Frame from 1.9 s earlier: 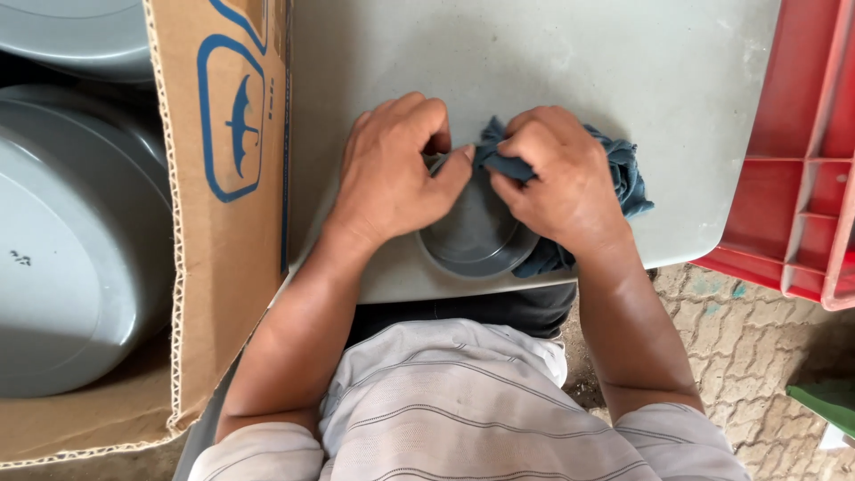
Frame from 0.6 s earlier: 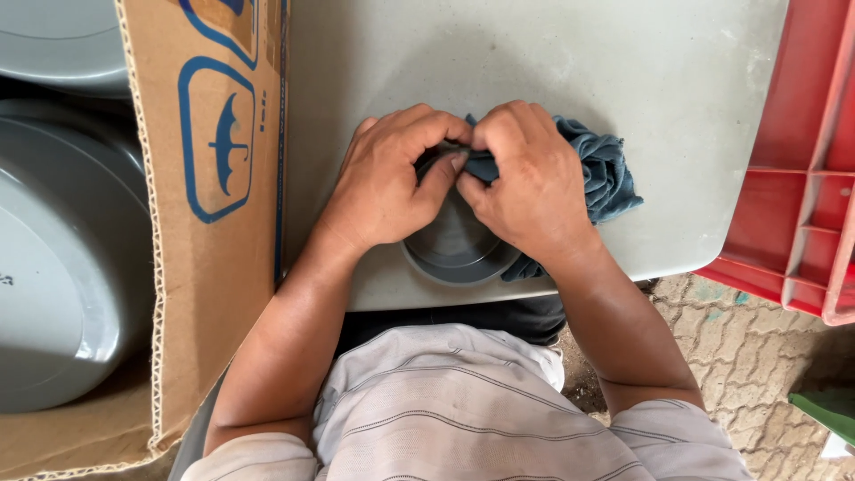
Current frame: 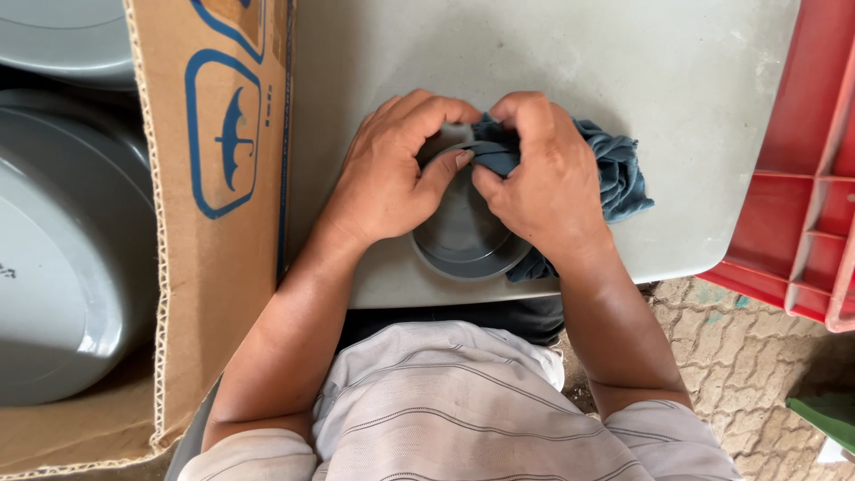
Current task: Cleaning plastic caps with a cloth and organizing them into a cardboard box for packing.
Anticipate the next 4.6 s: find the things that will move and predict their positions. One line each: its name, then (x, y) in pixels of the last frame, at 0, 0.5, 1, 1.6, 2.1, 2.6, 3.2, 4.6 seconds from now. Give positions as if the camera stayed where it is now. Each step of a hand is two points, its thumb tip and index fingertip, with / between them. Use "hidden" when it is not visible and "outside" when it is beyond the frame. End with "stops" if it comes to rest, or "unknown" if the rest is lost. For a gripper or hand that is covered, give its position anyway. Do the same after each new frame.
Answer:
round gray plastic cap: (470, 212) (476, 209) (476, 197) (478, 187) (474, 157) (485, 142) (495, 132) (505, 139)
crumpled blue cloth: (600, 183) (604, 179) (608, 182) (608, 189) (609, 185) (628, 117) (639, 135) (637, 107)
left hand: (459, 155)/(475, 125) (462, 162)/(472, 143) (454, 137)/(464, 129) (437, 148)/(469, 121) (421, 125)/(447, 91) (455, 82)/(502, 37) (478, 65)/(503, 45) (486, 82)/(499, 61)
right hand: (486, 167)/(502, 119) (492, 164)/(491, 112) (494, 155)/(510, 96) (517, 155)/(524, 108) (514, 129)/(521, 79) (514, 104)/(519, 50) (531, 105)/(542, 46) (516, 97)/(507, 28)

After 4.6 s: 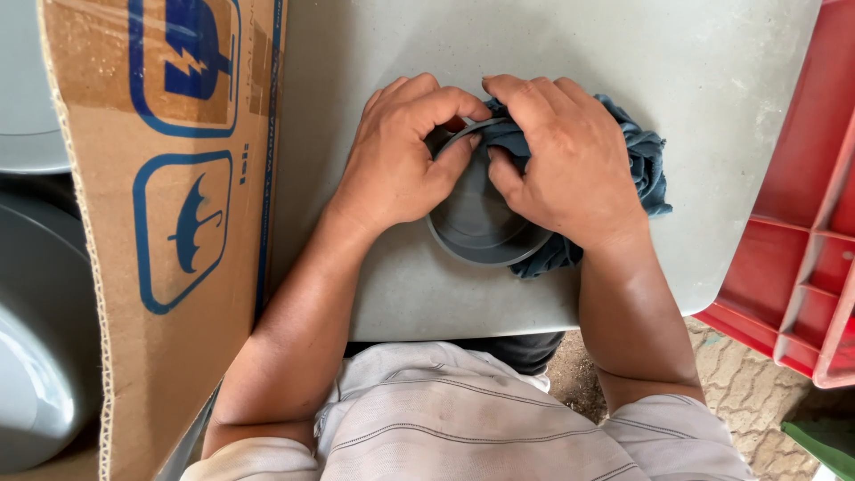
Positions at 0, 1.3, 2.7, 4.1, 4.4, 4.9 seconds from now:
round gray plastic cap: (489, 194) (486, 209) (480, 177) (474, 176) (479, 204) (476, 181)
crumpled blue cloth: (623, 174) (619, 165) (624, 163) (627, 160) (613, 154) (623, 159)
left hand: (471, 137)/(484, 119) (467, 162)/(477, 133) (432, 138)/(461, 104) (435, 128)/(451, 104) (444, 159)/(470, 129) (456, 141)/(486, 114)
right hand: (502, 151)/(494, 86) (487, 163)/(476, 87) (504, 148)/(518, 50) (504, 146)/(513, 56) (484, 160)/(472, 74) (495, 132)/(499, 58)

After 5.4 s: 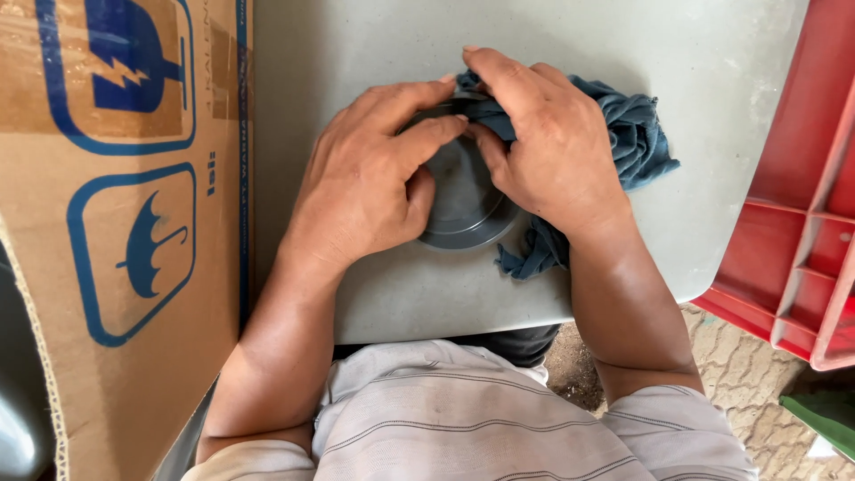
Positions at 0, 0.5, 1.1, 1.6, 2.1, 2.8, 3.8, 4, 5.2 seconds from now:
round gray plastic cap: (457, 176) (464, 194) (469, 178) (458, 180) (466, 172) (471, 180) (459, 157) (465, 178) (453, 171)
crumpled blue cloth: (613, 147) (605, 149) (618, 151) (622, 146) (635, 149) (633, 151) (632, 161) (637, 167) (615, 157)
left hand: (412, 163)/(462, 120) (439, 172)/(463, 151) (461, 276)/(493, 115) (470, 268)/(497, 99) (474, 266)/(480, 130) (473, 260)/(488, 152) (493, 243)/(451, 128) (467, 266)/(462, 115) (458, 257)/(460, 135)
right hand: (477, 124)/(475, 56) (471, 140)/(458, 74) (500, 119)/(492, 42) (486, 123)/(477, 58) (490, 125)/(499, 38) (493, 134)/(479, 56) (499, 117)/(513, 47) (487, 127)/(488, 37) (481, 123)/(489, 38)

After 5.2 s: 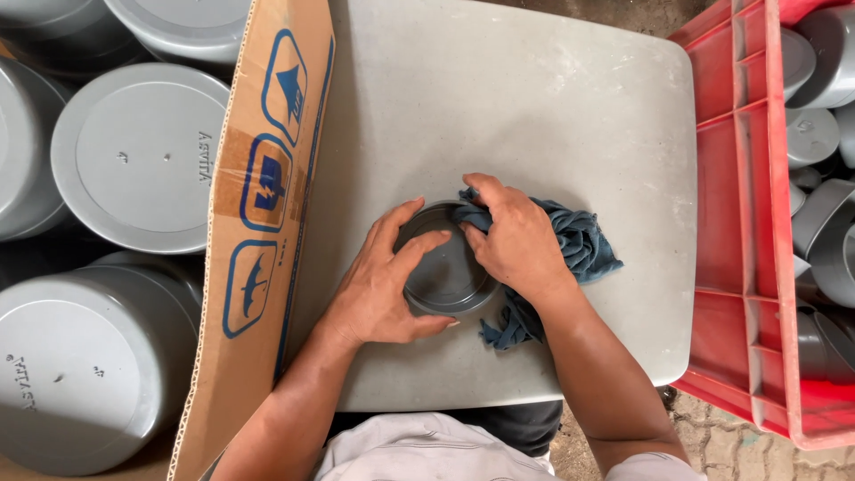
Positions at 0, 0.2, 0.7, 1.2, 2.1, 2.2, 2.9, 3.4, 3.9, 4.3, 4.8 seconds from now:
round gray plastic cap: (448, 259) (449, 257) (455, 271) (454, 264) (446, 251) (446, 252) (449, 253) (451, 252) (451, 246) (446, 237) (446, 245)
crumpled blue cloth: (565, 250) (570, 253) (565, 251) (570, 256) (538, 249) (541, 250) (535, 240) (544, 241) (549, 239) (521, 228) (529, 273)
left hand: (452, 323)/(450, 233) (461, 326)/(443, 244) (451, 342)/(455, 241) (443, 330)/(444, 233) (446, 315)/(425, 207) (445, 317)/(427, 208) (446, 317)/(428, 208) (448, 316)/(427, 210) (453, 322)/(434, 228) (449, 302)/(426, 211) (442, 310)/(417, 192)
right hand: (468, 228)/(469, 176) (479, 235)/(482, 183) (468, 240)/(466, 185) (473, 234)/(478, 177) (441, 257)/(438, 240) (442, 263)/(438, 246) (435, 268)/(433, 274) (453, 245)/(451, 243) (457, 241)/(447, 229) (480, 269)/(462, 232) (429, 286)/(423, 260)

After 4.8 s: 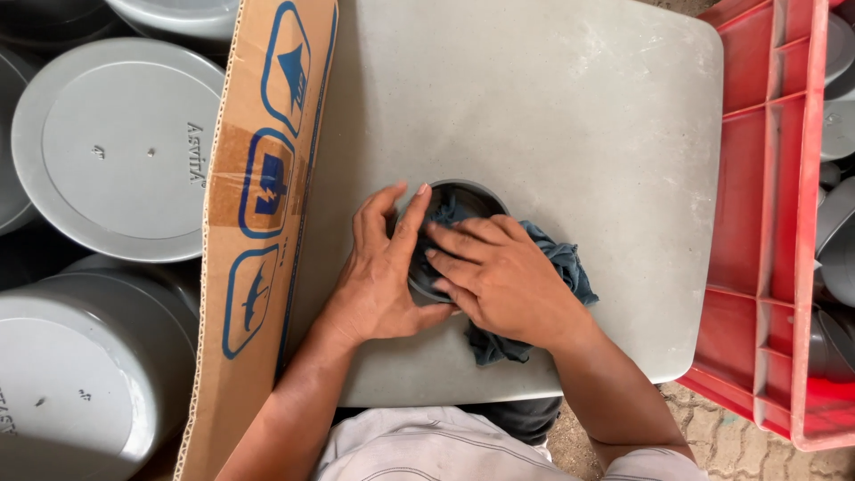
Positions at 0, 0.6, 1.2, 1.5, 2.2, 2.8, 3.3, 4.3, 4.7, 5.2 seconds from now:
left hand: (448, 309)/(427, 186) (459, 318)/(432, 193) (459, 318)/(436, 205) (444, 296)/(447, 212) (450, 311)/(455, 215) (433, 267)/(429, 226) (453, 314)/(450, 214) (469, 294)/(430, 214) (456, 310)/(449, 211) (454, 304)/(450, 216)
right hand: (436, 285)/(430, 257) (422, 307)/(457, 227) (412, 338)/(431, 231) (409, 326)/(449, 223) (425, 374)/(431, 277) (402, 370)/(439, 257) (419, 345)/(443, 276) (410, 336)/(458, 233) (419, 321)/(448, 238) (404, 322)/(432, 225)

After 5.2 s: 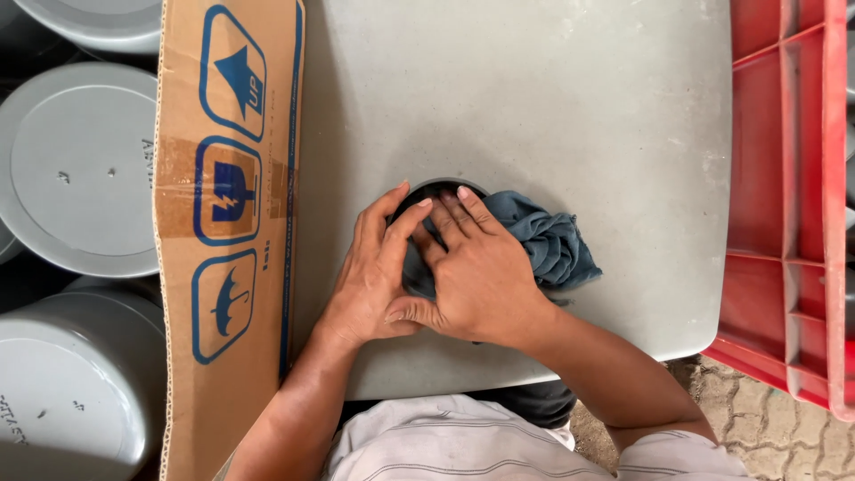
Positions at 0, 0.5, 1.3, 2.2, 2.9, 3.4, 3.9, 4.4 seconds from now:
crumpled blue cloth: (538, 246) (542, 248) (534, 242) (535, 258) (528, 257) (531, 253) (526, 267) (528, 256)
left hand: (441, 293)/(427, 204) (455, 263)/(414, 210) (449, 309)/(424, 200) (444, 298)/(421, 198) (434, 294)/(428, 201) (452, 297)/(414, 197) (425, 252)/(421, 203) (436, 291)/(419, 208)
right hand: (389, 315)/(416, 215) (393, 316)/(446, 220) (394, 334)/(404, 248) (399, 353)/(411, 249) (377, 320)/(408, 219) (388, 314)/(426, 214) (372, 365)/(431, 256) (391, 354)/(406, 262)

